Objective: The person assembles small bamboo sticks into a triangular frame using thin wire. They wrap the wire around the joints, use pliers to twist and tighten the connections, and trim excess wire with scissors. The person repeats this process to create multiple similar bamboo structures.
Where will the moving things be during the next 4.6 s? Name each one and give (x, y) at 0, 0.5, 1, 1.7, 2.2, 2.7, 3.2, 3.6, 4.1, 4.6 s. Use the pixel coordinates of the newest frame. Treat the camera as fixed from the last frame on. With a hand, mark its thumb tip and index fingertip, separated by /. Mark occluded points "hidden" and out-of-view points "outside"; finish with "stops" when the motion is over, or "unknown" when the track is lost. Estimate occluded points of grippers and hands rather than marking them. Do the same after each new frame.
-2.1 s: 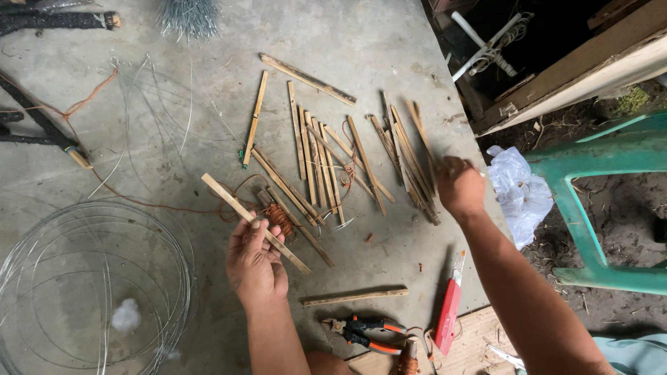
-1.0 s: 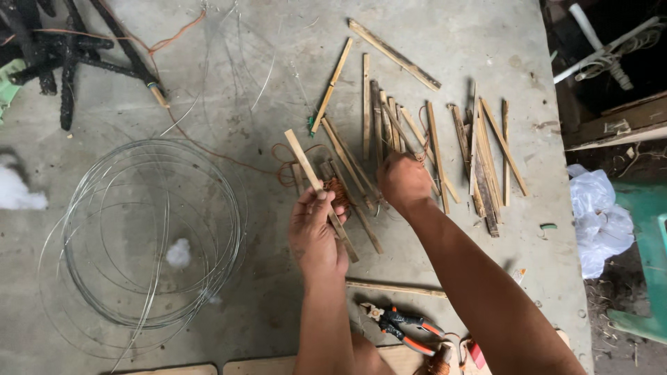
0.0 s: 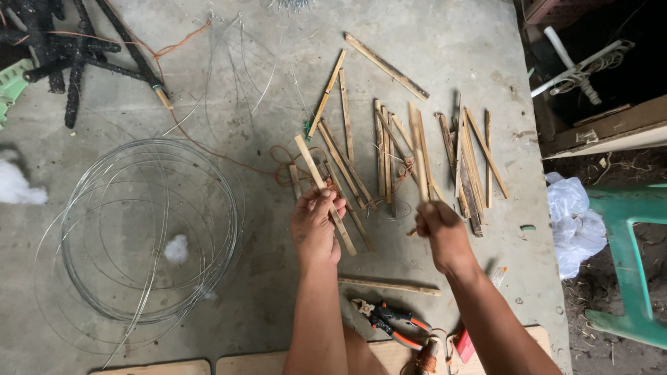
pale flat bamboo stick: (325, 195) (309, 174) stops
flat bamboo stick: (420, 169) (385, 191) (351, 198) (356, 196) (363, 204) (370, 203) (364, 203) (365, 204) (329, 201) (397, 249)
flat bamboo stick: (387, 154) (387, 154) (387, 154) (392, 154) (413, 151) (373, 186) (371, 198) (372, 201) (335, 192) (399, 242)
dark narrow bamboo stick: (397, 147) (397, 147) (397, 147) (396, 142) (411, 145) stops
left hand: (329, 190)/(324, 187) (352, 189)/(348, 183) (347, 184)/(347, 174) (348, 182)/(358, 174) (356, 185)/(365, 180) (364, 186)/(371, 180) (366, 184)/(368, 180) (366, 185)/(370, 184) (320, 186)/(319, 179) (352, 230)/(347, 223)
right hand: (426, 204)/(416, 210) (400, 248)/(391, 251) (407, 194)/(402, 190) (391, 182)/(403, 186) (413, 198)/(406, 201) (390, 236)/(388, 236) (387, 241)/(387, 248) (385, 244)/(383, 245) (445, 212)/(455, 194) (440, 260)/(430, 253)

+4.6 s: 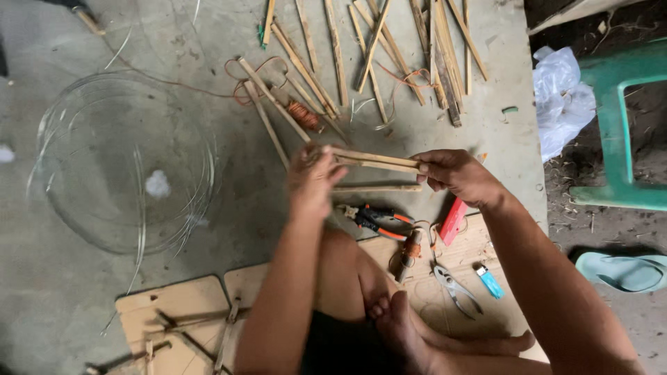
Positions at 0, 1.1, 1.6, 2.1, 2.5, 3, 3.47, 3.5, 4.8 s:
flat bamboo stick: (375, 165) (377, 182) (376, 182) (373, 180) (373, 180) (376, 182) (382, 184) (384, 186) (650, 255)
flat bamboo stick: (375, 157) (379, 176) (379, 176) (377, 174) (377, 174) (381, 175) (393, 179) (395, 180) (553, 333)
mottled bamboo stick: (376, 189) (376, 189) (376, 189) (379, 187) (378, 186) (383, 187) (398, 189) (399, 191) (567, 336)
red utility knife: (456, 213) (456, 213) (456, 213) (456, 213) (456, 213) (456, 213) (492, 199) (498, 200) outside
left hand: (328, 153)/(324, 146) (333, 178)/(326, 168) (330, 176)/(325, 173) (327, 174)/(321, 172) (321, 172)/(320, 171) (325, 170)/(320, 168) (351, 190)/(349, 180) (351, 189)/(351, 178) (619, 281)/(615, 286)
right hand: (421, 169)/(411, 164) (426, 178)/(425, 173) (424, 177)/(423, 175) (428, 178)/(424, 179) (429, 178)/(426, 178) (433, 177)/(431, 176) (450, 198)/(492, 181) (453, 197)/(491, 179) outside

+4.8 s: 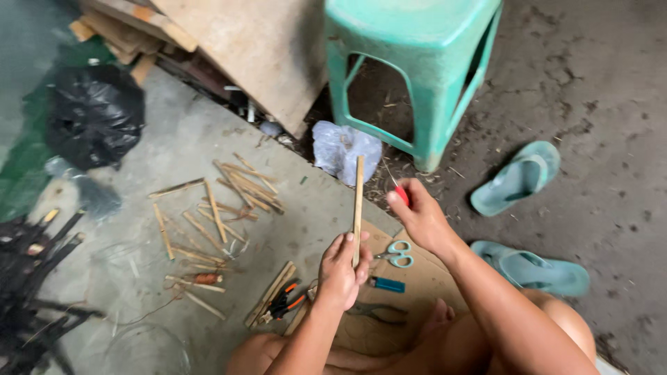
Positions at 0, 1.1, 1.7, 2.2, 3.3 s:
flat bamboo stick: (357, 210) (370, 216) (353, 218) (361, 226) (359, 223)
red utility knife: (399, 193) (387, 224) (377, 226) (368, 229) (372, 248)
left hand: (352, 235)/(367, 237) (359, 243)/(369, 228) (344, 245)/(354, 230) (352, 253)/(361, 241) (353, 252)/(361, 248)
right hand: (391, 196)/(392, 191) (384, 230)/(398, 228) (395, 217)/(404, 226) (370, 240)/(386, 239) (367, 254)/(387, 250)

